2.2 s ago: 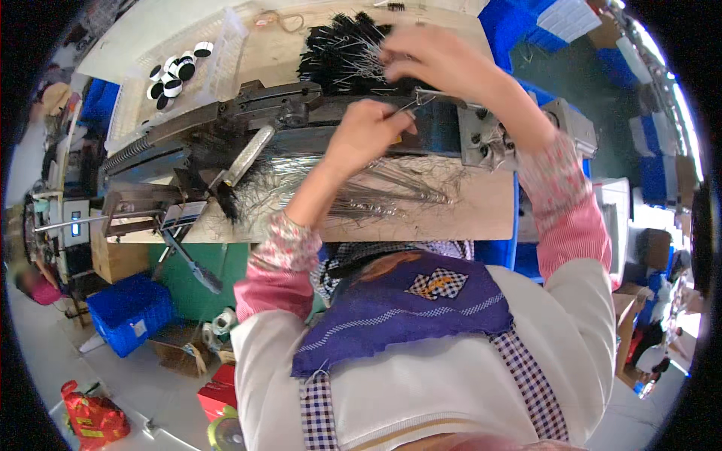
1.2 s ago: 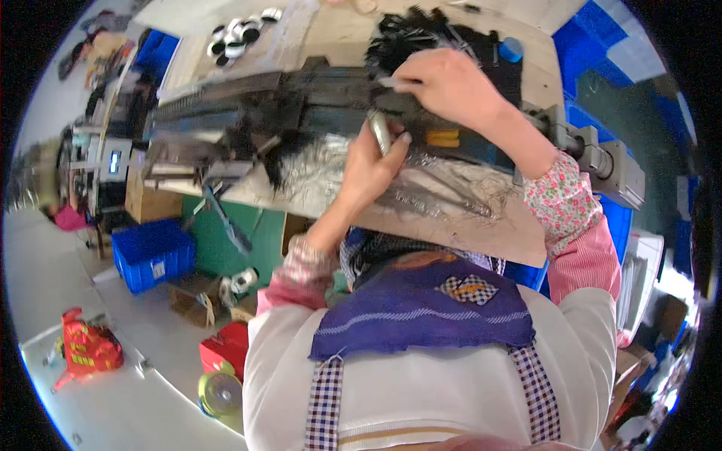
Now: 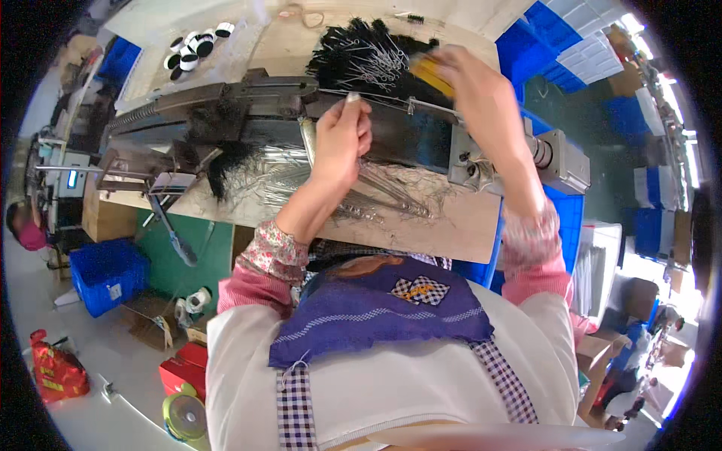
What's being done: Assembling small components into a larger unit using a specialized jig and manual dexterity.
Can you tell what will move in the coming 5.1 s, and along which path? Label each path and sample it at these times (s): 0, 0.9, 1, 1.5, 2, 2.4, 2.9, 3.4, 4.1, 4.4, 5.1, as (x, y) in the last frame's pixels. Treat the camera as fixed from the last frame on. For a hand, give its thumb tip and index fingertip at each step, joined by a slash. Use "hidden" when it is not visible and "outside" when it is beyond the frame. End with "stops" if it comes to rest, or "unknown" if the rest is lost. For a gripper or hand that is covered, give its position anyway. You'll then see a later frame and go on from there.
yellow bristle holder: (432, 76) (350, 93) (345, 94) (345, 93) (347, 93) (347, 94) (341, 94) (353, 104) (397, 142) stops
small grey metal plate: hidden (385, 53) (357, 74) (349, 85) (347, 60) (352, 87) (355, 86) (402, 149) (443, 215) (491, 182) (384, 103)
silver clamp lever: (309, 141) (309, 141) (309, 141) (309, 141) (309, 141) (309, 141) (309, 141) (309, 141) (309, 141) (309, 141) (327, 129)
blue-handled cutter lever: (183, 250) (183, 250) (183, 250) (183, 250) (183, 250) (183, 250) (183, 250) (183, 250) (150, 266) (171, 231) (180, 252)
left hand: (358, 96)/(367, 111) (304, 85)/(373, 89) (298, 93)/(364, 86) (296, 92)/(356, 87) (291, 91)/(354, 85) (291, 93)/(347, 87) (294, 93)/(337, 99) (333, 98)/(353, 98) (157, 255)/(128, 256) (215, 218)/(180, 206) (355, 140)/(370, 160)
right hand: (448, 76)/(440, 57) (387, 72)/(379, 57) (381, 87)/(362, 65) (366, 87)/(360, 80) (368, 66)/(362, 52) (371, 91)/(364, 82) (375, 100)/(375, 85) (397, 165)/(394, 145) (432, 219)/(437, 207) (471, 173)/(476, 169) (398, 104)/(387, 96)

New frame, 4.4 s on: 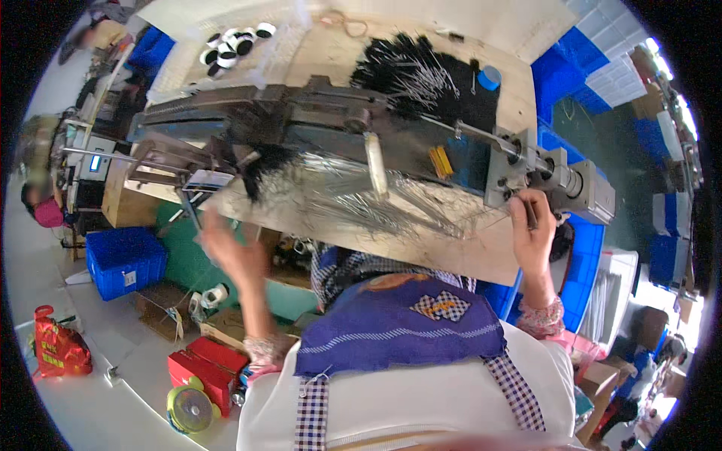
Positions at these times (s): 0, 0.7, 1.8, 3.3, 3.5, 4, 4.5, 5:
yellow bristle holder: (440, 161) (440, 161) (440, 161) hidden hidden (453, 210) (434, 177) hidden
small grey metal plate: (529, 212) (435, 124) (417, 115) hidden (446, 212) (457, 223) hidden hidden
silver clamp lever: (376, 165) (385, 147) (361, 152) stops
blue-handled cutter lever: (201, 231) (209, 253) stops
looped wire brush stem: hidden (400, 130) (399, 112) (423, 120) (423, 120) (423, 115) (419, 118) (393, 109)
left hand: (248, 221)/(212, 206) (412, 162)/(424, 183) (380, 112)/(380, 111) (426, 140)/(427, 165) (422, 130)/(428, 154) (438, 129)/(443, 151) (438, 122)/(440, 143) (406, 111)/(418, 129)
right hand: (511, 202)/(516, 198) (449, 126)/(438, 117) (414, 123)/(412, 112) (444, 178)/(434, 161) (451, 216)/(449, 201) (455, 223)/(465, 203) (439, 178)/(445, 167) (429, 108)/(418, 105)

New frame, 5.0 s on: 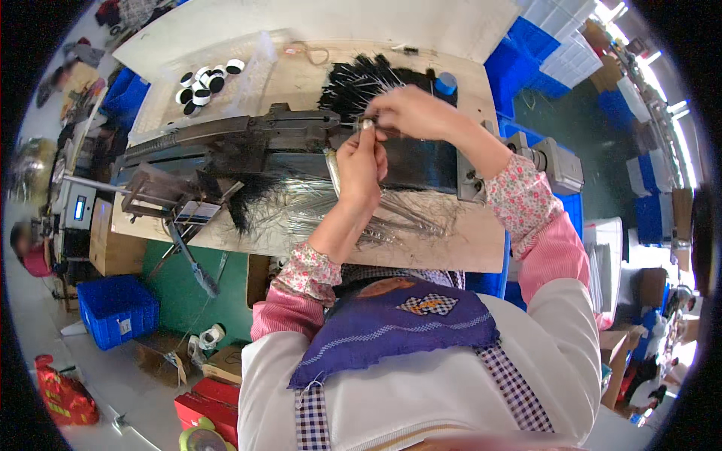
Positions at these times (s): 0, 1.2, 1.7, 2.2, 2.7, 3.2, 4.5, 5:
yellow bristle holder: hidden (362, 128) (364, 121) (352, 123) (380, 137) (397, 154) stops
small grey metal plate: hidden (367, 119) (369, 113) (399, 165) (423, 212) (445, 230) (393, 138) (381, 130)
silver clamp lever: (333, 170) (333, 170) (333, 170) (333, 170) (333, 170) (333, 170) (326, 142) (271, 163)
looped wire brush stem: (355, 124) hidden hidden hidden (400, 130) (400, 130) hidden hidden
looped wire brush stem: hidden hidden hidden hidden hidden hidden (337, 210) (401, 162)
left hand: (367, 124)/(380, 138) (317, 132)/(368, 124) (320, 119)/(372, 116) (303, 125)/(348, 136) (358, 138)/(373, 136) (230, 239)/(195, 222) (310, 143)/(334, 151) (397, 173)/(390, 179)
right hand: (387, 119)/(377, 118) (385, 115)/(375, 108) (387, 114)/(378, 106) (381, 135)/(380, 122) (426, 218)/(423, 201) (437, 234)/(439, 224) (410, 137)/(398, 125) (395, 105)/(395, 96)

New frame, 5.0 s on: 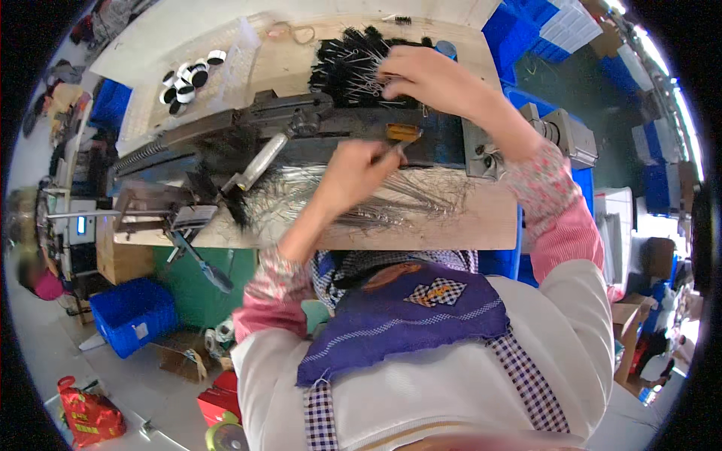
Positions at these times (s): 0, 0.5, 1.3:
small grey metal plate: (379, 112) (364, 105) (345, 104)
silver clamp lever: (263, 159) (263, 159) (328, 162)
looped wire brush stem: (404, 144) (345, 107) (326, 105)
left hand: (400, 156)/(393, 163) (322, 118)/(328, 109) (349, 154)/(335, 148)
right hand: (391, 83)/(390, 72) (365, 108)/(357, 99) (342, 109)/(344, 99)

